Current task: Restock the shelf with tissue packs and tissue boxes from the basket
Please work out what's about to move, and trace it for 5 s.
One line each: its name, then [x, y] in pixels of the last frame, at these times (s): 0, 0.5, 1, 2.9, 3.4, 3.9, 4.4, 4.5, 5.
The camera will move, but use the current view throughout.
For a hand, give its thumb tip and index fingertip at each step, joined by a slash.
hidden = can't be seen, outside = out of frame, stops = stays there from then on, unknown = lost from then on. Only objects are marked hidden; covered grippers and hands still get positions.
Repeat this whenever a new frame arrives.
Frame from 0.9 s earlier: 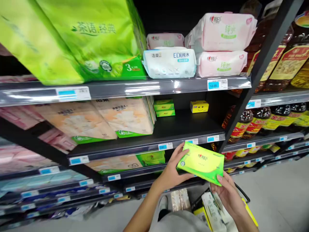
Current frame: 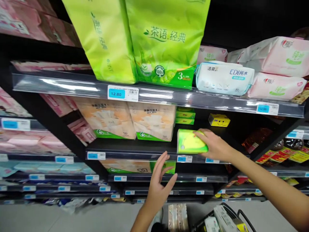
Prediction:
green soft tissue pack: [192, 142] [186, 128] [184, 127] [181, 126] [178, 126] stops
left hand: [173, 175]/[168, 157] [149, 184]/[150, 175] [151, 188]/[152, 179] [208, 126]/[206, 122] [210, 216]/[211, 215] [177, 231]/[172, 230] [166, 224]/[160, 225] [172, 223]/[167, 224] outside/[219, 218]
right hand: [200, 153]/[192, 133] [190, 129]/[185, 124] [188, 129]/[184, 123] outside outside outside outside outside outside

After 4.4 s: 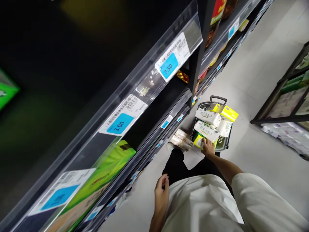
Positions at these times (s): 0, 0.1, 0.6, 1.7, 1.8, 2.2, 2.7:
yellow smiley tissue pack: [199, 142] [200, 142] [226, 160] [251, 191] [259, 204] [256, 223] hidden
left hand: [168, 177]/[167, 175] [170, 174]/[170, 171] [223, 187]/[202, 153] outside/[198, 180] outside/[186, 186] outside/[219, 187] unknown
right hand: [203, 150]/[203, 138] [202, 150]/[204, 138] [232, 170]/[217, 151] [248, 151]/[215, 163] [245, 160]/[212, 180] [233, 166]/[208, 190] [264, 186]/[221, 199]

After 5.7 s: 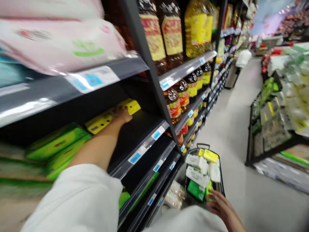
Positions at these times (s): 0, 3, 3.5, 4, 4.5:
white floral face towel pack: [196, 162] [194, 171] [189, 155] [187, 163] [177, 169]
left hand: [134, 114]/[130, 107] [172, 174]/[176, 164] [168, 175]/[158, 162] [178, 188]/[159, 161] [170, 192]/[154, 174]

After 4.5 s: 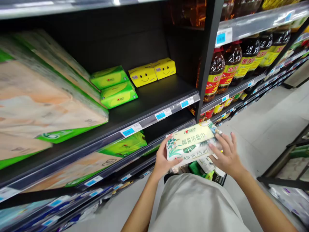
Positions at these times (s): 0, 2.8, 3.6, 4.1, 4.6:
white floral face towel pack: [193, 144] hidden [156, 129] stops
white floral face towel pack: [206, 164] [206, 164] [206, 164] [201, 158] [202, 156]
left hand: [182, 159]/[171, 138] [146, 166]/[144, 162] [157, 169]/[155, 169] [148, 175]/[145, 177] [165, 164]/[163, 163]
right hand: [208, 152]/[208, 144] [156, 135]/[157, 130] [203, 168]/[208, 160] [203, 168]/[208, 163] unknown

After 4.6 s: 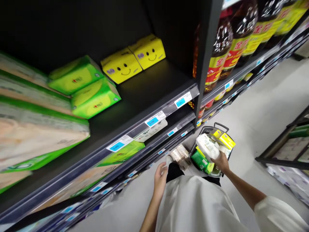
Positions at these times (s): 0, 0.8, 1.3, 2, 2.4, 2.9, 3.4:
white floral face towel pack: [204, 149] [211, 153] [213, 153] [218, 160] [215, 159] [181, 131] [172, 120]
left hand: [167, 166]/[165, 163] [186, 162]/[179, 139] [187, 162]/[179, 139] [206, 186]/[209, 150] [199, 174]/[207, 146] [176, 144]/[173, 127] [170, 131]/[166, 115]

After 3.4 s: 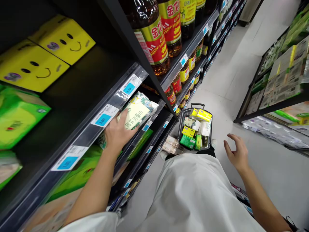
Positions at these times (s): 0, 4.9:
white floral face towel pack: [137, 112] [126, 89]
left hand: [137, 124]/[125, 109] [131, 90]/[122, 88]

